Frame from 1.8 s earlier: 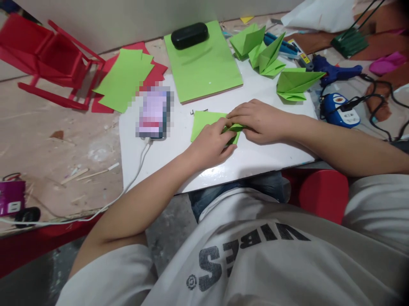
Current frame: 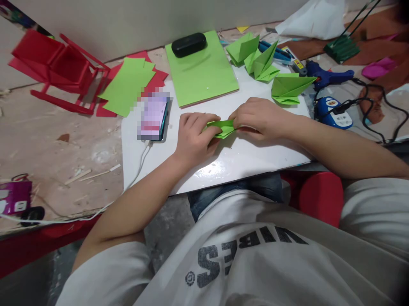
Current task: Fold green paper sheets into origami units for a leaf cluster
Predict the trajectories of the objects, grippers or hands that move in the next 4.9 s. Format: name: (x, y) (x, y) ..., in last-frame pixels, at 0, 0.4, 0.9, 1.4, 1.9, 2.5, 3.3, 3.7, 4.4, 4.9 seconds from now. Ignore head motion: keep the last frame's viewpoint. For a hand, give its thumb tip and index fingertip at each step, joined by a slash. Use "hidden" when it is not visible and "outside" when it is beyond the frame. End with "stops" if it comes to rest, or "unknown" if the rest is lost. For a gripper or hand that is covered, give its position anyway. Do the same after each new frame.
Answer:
green origami paper sheet: (221, 128) (220, 129) (219, 130) (222, 127) (220, 129) (222, 134) (225, 134) stops
left hand: (219, 135)/(219, 133) (216, 135)/(217, 134) (215, 132)/(214, 132) (214, 129)/(212, 130) (215, 131)/(216, 130) (233, 143)/(224, 133) (233, 141)/(222, 145) (238, 141)/(225, 143) (228, 138)/(232, 134) (229, 135)/(228, 140)
right hand: (236, 131)/(229, 129) (235, 131)/(228, 131) (236, 128)/(228, 128) (234, 127)/(225, 117) (233, 125)/(226, 122) (234, 125)/(227, 125) (241, 126)/(233, 129) (238, 123)/(233, 130) (233, 138)/(227, 135) (230, 132)/(227, 128)

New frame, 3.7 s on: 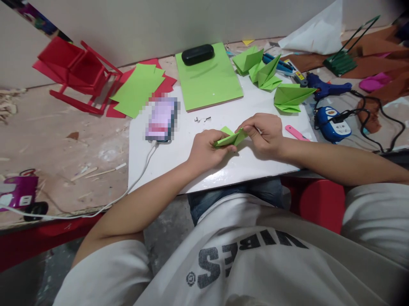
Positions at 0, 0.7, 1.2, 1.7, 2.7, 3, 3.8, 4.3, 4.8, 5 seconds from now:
green origami paper sheet: (231, 138) (232, 136) (232, 138) (230, 135) (231, 128) (233, 138) (232, 141) (231, 147) (231, 157) (232, 158)
left hand: (242, 144)/(229, 147) (232, 141)/(236, 138) (233, 139)/(232, 144) (236, 141)/(225, 150) (234, 140)/(225, 136) (238, 138)/(231, 138) (238, 142)/(231, 140) (235, 143)/(227, 125) (234, 147)/(234, 136) (234, 147)/(235, 136)
right hand: (242, 128)/(237, 134) (237, 141)/(231, 139) (235, 136)/(232, 132) (231, 130)/(236, 132) (236, 119)/(240, 123) (242, 106)/(247, 114) (247, 103)/(248, 116) (237, 121)/(246, 130) (230, 146)/(235, 146) (229, 149)/(235, 148)

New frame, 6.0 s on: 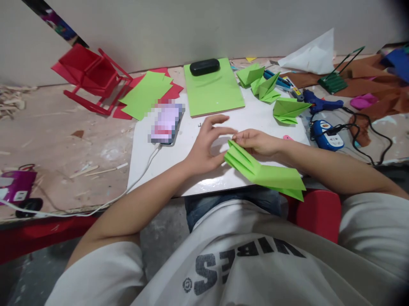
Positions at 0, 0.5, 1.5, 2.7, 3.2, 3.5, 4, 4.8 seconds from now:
green origami paper sheet: (262, 173) (247, 134) (245, 152) (247, 137) (236, 131) (236, 136) (239, 138) (232, 132)
left hand: (236, 152)/(233, 134) (223, 133)/(218, 134) (232, 155)/(236, 155) (228, 148)/(231, 147) (215, 133)/(206, 143) (212, 140)/(211, 139) (229, 155)/(235, 149) (232, 162)/(236, 152)
right hand: (236, 141)/(240, 150) (266, 95)/(247, 113) (241, 158)/(243, 149) (248, 153)/(242, 144) (245, 119)/(258, 120) (240, 122)/(253, 123) (241, 133)/(245, 115) (248, 150)/(238, 132)

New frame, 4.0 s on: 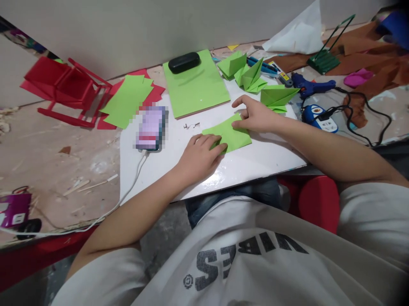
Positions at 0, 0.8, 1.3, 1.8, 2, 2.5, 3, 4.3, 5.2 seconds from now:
green origami paper sheet: (228, 134) (220, 129) (218, 131) (215, 131) (217, 132) stops
left hand: (219, 154)/(226, 147) (223, 161)/(226, 149) (225, 162)/(228, 149) (224, 160)/(225, 150) (214, 147)/(217, 134) (210, 144)/(215, 137) (211, 145)/(216, 138) (209, 142)/(217, 137) (211, 143)/(217, 133)
right hand: (230, 129)/(232, 109) (237, 146)/(225, 129) (232, 143)/(219, 127) (227, 142)/(216, 126) (227, 142)/(216, 127) (224, 142)/(217, 133) (224, 141)/(221, 135) (225, 136)/(229, 136) (224, 136)/(222, 134)

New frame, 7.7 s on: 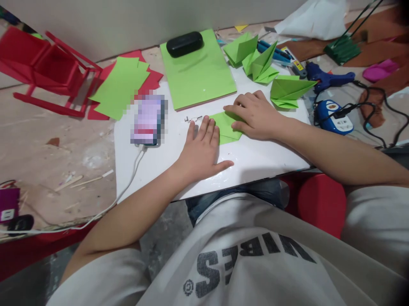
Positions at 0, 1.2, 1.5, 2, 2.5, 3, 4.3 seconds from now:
green origami paper sheet: (225, 127) (219, 118) (215, 113) (225, 110) (221, 132) stops
left hand: (233, 162)/(221, 126) (212, 133)/(193, 105) (218, 136)/(203, 113) (216, 133)/(208, 123) (219, 150)/(221, 140) (219, 142)/(222, 143) (228, 139)/(228, 145)
right hand: (227, 128)/(222, 111) (233, 133)/(231, 129) (230, 134)/(232, 100) (230, 129)/(236, 87) (234, 138)/(222, 137) (234, 140)/(225, 126) (234, 133)/(233, 137)

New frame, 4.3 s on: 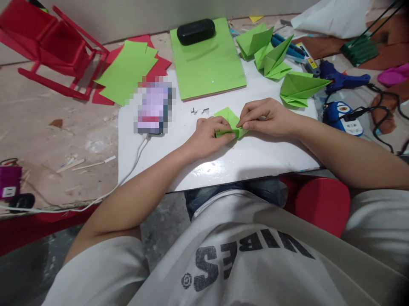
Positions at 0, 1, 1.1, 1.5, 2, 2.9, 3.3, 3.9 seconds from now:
left hand: (234, 134)/(233, 141) (225, 135)/(227, 135) (224, 135)/(227, 133) (225, 135)/(230, 135) (232, 140)/(233, 136) (231, 143)/(234, 141) (226, 154)/(237, 146) (230, 157)/(237, 150)

